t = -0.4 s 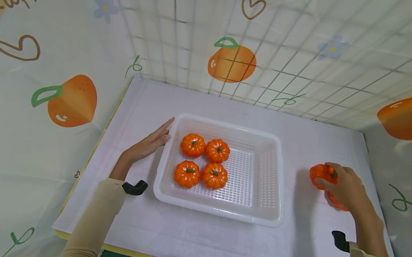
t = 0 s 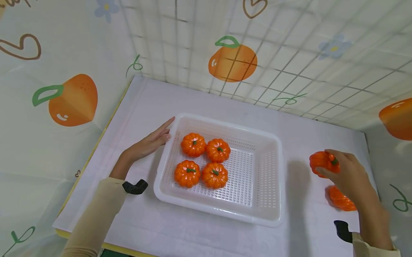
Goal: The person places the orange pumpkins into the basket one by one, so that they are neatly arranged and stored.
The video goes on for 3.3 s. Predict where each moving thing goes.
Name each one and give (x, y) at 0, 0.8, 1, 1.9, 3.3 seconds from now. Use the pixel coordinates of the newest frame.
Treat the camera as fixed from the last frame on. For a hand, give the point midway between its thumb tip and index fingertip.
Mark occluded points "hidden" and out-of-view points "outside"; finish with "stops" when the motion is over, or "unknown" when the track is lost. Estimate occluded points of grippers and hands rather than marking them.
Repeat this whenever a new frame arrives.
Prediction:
small orange pumpkin: (324, 164) (301, 138) (288, 136) (243, 149) (243, 156)
right hand: (328, 159) (306, 137) (293, 134) (250, 148) (256, 149)

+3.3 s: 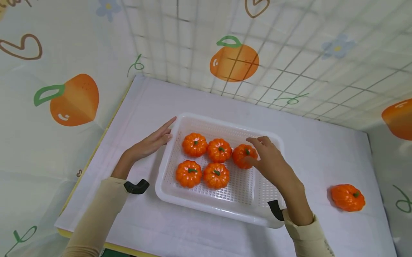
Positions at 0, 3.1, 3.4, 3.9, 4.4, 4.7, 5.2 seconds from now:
small orange pumpkin: (348, 198) hidden (333, 165) (297, 150) (260, 158) (247, 168) (241, 178)

